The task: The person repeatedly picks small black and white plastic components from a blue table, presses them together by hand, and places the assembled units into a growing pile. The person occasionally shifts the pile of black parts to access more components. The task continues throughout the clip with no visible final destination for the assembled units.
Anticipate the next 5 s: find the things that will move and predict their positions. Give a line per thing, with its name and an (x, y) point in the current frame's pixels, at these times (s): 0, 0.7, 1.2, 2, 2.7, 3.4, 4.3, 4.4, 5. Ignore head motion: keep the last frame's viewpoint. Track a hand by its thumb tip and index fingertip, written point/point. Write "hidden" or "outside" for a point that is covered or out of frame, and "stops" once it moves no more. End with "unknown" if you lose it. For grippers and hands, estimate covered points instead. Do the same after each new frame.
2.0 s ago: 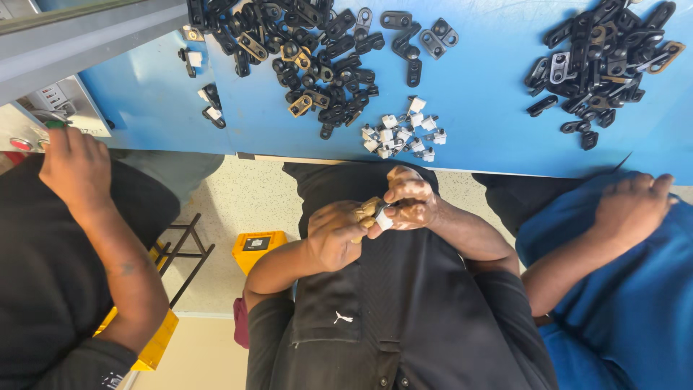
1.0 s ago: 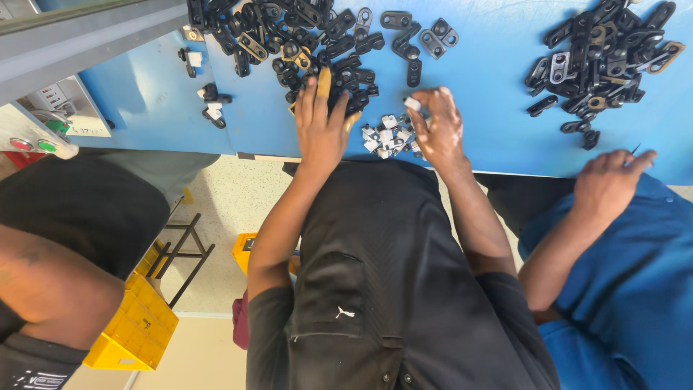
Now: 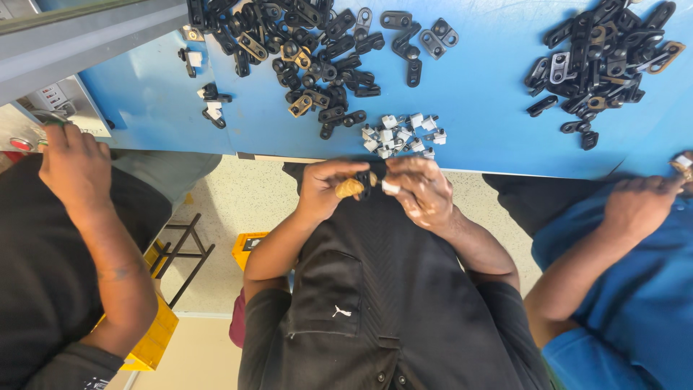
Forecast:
white plastic clip: (390, 187) (383, 224) (384, 226) (402, 238) (387, 235) (391, 240) (377, 206) (338, 161) (197, 45)
black plastic link: (365, 182) (382, 215) (376, 217) (386, 226) (372, 218) (388, 226) (374, 193) (332, 149) (197, 55)
left hand: (359, 187)/(367, 166) (375, 232)/(375, 208) (376, 233)/(368, 196) (381, 242)/(370, 223) (366, 233)/(351, 214) (372, 237)/(368, 217) (364, 197)/(361, 177) (325, 163)/(317, 150) (341, 137)/(353, 119)
right hand: (388, 186)/(390, 179) (389, 209)/(396, 215) (382, 227)/(388, 210) (389, 255)/(394, 231) (384, 236)/(392, 214) (391, 241)/(395, 224) (375, 212)/(384, 193) (384, 177)/(389, 158) (437, 126)/(433, 112)

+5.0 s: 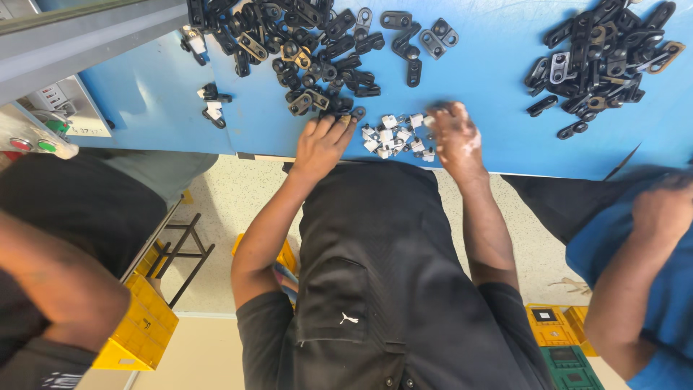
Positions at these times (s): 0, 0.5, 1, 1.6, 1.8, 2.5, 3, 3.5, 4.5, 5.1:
white plastic clip: (429, 121) (408, 200) (372, 213) (381, 225) (384, 229) (384, 229) (383, 229) (377, 246) (231, 93) (200, 76)
black plastic link: (355, 115) (353, 178) (356, 220) (374, 221) (379, 216) (385, 222) (371, 213) (372, 233) (222, 87) (208, 72)
white plastic clip: (443, 137) (443, 137) (443, 137) (443, 137) (443, 137) (443, 137) (443, 137) (443, 137) (443, 137) (411, 166)
left hand: (341, 137)/(354, 119) (343, 167)/(348, 158) (347, 209)/(361, 200) (365, 223)/(367, 213) (369, 235)/(362, 203) (372, 236)/(364, 218) (365, 227)/(345, 222) (357, 244)/(347, 238) (269, 131)/(255, 122) (347, 157)/(344, 134)
right hand: (438, 126)/(433, 112) (405, 208)/(397, 190) (373, 214)/(379, 209) (379, 223)/(399, 214) (380, 222)/(387, 213) (386, 246)/(389, 231) (376, 233)/(379, 221) (369, 256)/(386, 237) (441, 138)/(459, 119) (407, 204)/(398, 192)

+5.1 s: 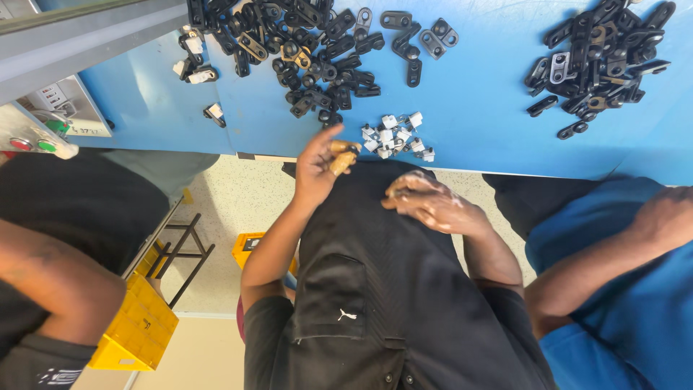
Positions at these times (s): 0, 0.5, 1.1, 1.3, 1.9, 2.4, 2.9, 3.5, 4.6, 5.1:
white plastic clip: (412, 163) (384, 189) (373, 216) (375, 218) (380, 225) (384, 226) (373, 229) (341, 236) (170, 86) (152, 59)
black plastic link: (353, 151) (369, 189) (359, 220) (363, 229) (375, 216) (371, 220) (359, 213) (329, 234) (164, 92) (152, 69)
white plastic clip: (416, 119) (416, 119) (416, 119) (416, 119) (416, 119) (416, 119) (416, 119) (416, 119) (416, 119) (395, 206)
black plastic link: (327, 130) (327, 130) (327, 130) (327, 130) (327, 130) (327, 130) (327, 130) (327, 130) (327, 130) (332, 157)
left hand: (346, 158)/(343, 136) (358, 191)/(366, 174) (359, 211)/(370, 199) (363, 222)/(368, 206) (371, 235)/(365, 201) (361, 230)/(351, 219) (354, 236)/(340, 219) (273, 195)/(272, 179) (269, 141)/(262, 132) (328, 160)/(326, 142)
right hand: (405, 205)/(396, 193) (388, 192)/(392, 181) (381, 220)/(385, 215) (377, 226)/(384, 224) (377, 223)/(389, 213) (374, 233)/(387, 217) (366, 221)/(366, 211) (334, 243)/(348, 229) (421, 133)/(430, 116) (403, 213)/(397, 200)

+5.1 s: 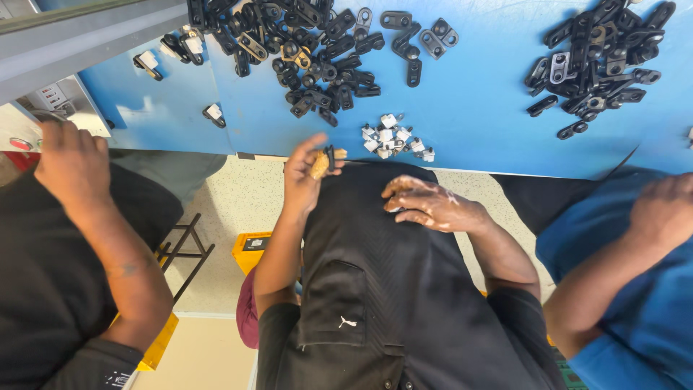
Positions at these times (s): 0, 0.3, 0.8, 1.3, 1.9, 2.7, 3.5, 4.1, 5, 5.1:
white plastic clip: (394, 207) (382, 201) (368, 228) (378, 220) (386, 235) (370, 237) (357, 228) (358, 225) (216, 109) (216, 109)
black plastic link: (330, 158) (360, 199) (365, 217) (366, 215) (372, 232) (356, 222) (357, 214) (352, 215) (207, 104) (207, 104)
left hand: (327, 161)/(325, 142) (350, 196)/(358, 181) (359, 226)/(360, 217) (366, 232)/(351, 207) (361, 249)/(351, 230) (354, 236)/(334, 223) (345, 221)/(344, 204) (347, 225)/(344, 213) (271, 135)/(260, 122) (311, 135)/(307, 119)
right hand: (402, 214)/(396, 200) (385, 208)/(389, 191) (371, 219)/(382, 218) (374, 232)/(384, 215) (376, 247)/(384, 228) (373, 231)/(385, 223) (359, 238)/(365, 216) (366, 219)/(362, 204) (423, 126)/(420, 107) (409, 132)/(395, 114)

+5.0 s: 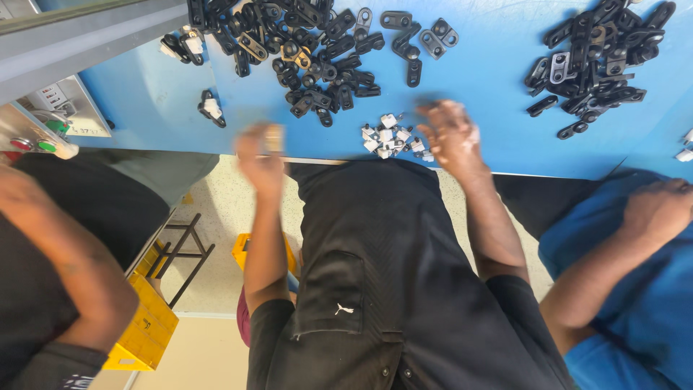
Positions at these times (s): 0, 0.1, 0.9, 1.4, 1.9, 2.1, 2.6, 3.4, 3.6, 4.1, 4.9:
white plastic clip: (389, 121) (387, 122) (366, 197) (370, 219) (376, 219) (379, 220) (384, 222) (361, 235) (361, 228) hidden hidden
black plastic link: (324, 117) (324, 117) (357, 210) (363, 212) (365, 220) (365, 216) (360, 214) (355, 222) (357, 214) (260, 132) (185, 126)
white plastic clip: hidden hidden (385, 120) (385, 120) (385, 120) (385, 120) (385, 120) (385, 120) (385, 120) (385, 120) (402, 142)
left hand: (271, 135)/(260, 121) (311, 134)/(307, 119) (353, 197)/(360, 190) (362, 220)/(358, 210) (358, 222)/(351, 204) (362, 237)/(352, 214) (351, 232)/(336, 222) (343, 235)/(333, 223) (341, 224)/(338, 191) (264, 137)/(251, 131) (365, 135)/(361, 120)
right hand: (423, 126)/(420, 107) (409, 132)/(395, 113) (370, 207)/(370, 198) (372, 216)/(386, 212) (373, 231)/(378, 202) (373, 235)/(378, 212) (368, 230)/(380, 213) (358, 227)/(378, 228) (360, 220)/(379, 219) (398, 146)/(396, 128) (399, 153)/(410, 137)

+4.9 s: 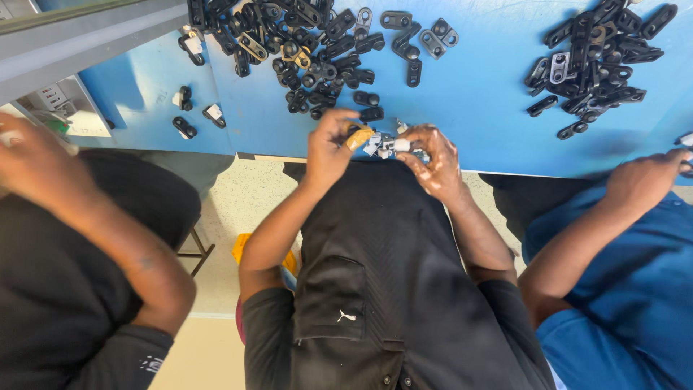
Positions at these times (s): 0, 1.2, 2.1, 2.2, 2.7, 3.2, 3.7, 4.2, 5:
white plastic clip: (401, 144) (382, 213) (380, 225) (379, 226) (378, 233) (368, 230) (375, 231) (373, 232) (185, 87)
black plastic link: (355, 131) (373, 204) (372, 219) (369, 230) (361, 219) (365, 217) (372, 217) (368, 218) (182, 78)
left hand: (364, 136)/(359, 121) (371, 220)/(363, 189) (363, 236)/(349, 217) (358, 238)/(345, 226) (360, 243)/(343, 227) (358, 234)/(342, 217) (359, 236)/(347, 201) (356, 232)/(349, 208) (379, 125)/(382, 109)
right hand: (398, 154)/(409, 138) (378, 211)/(390, 209) (374, 240)/(385, 230) (369, 242)/(382, 231) (369, 231)/(383, 224) (369, 222)/(379, 219) (371, 218)/(387, 224) (367, 218)/(381, 220) (403, 133)/(412, 115)

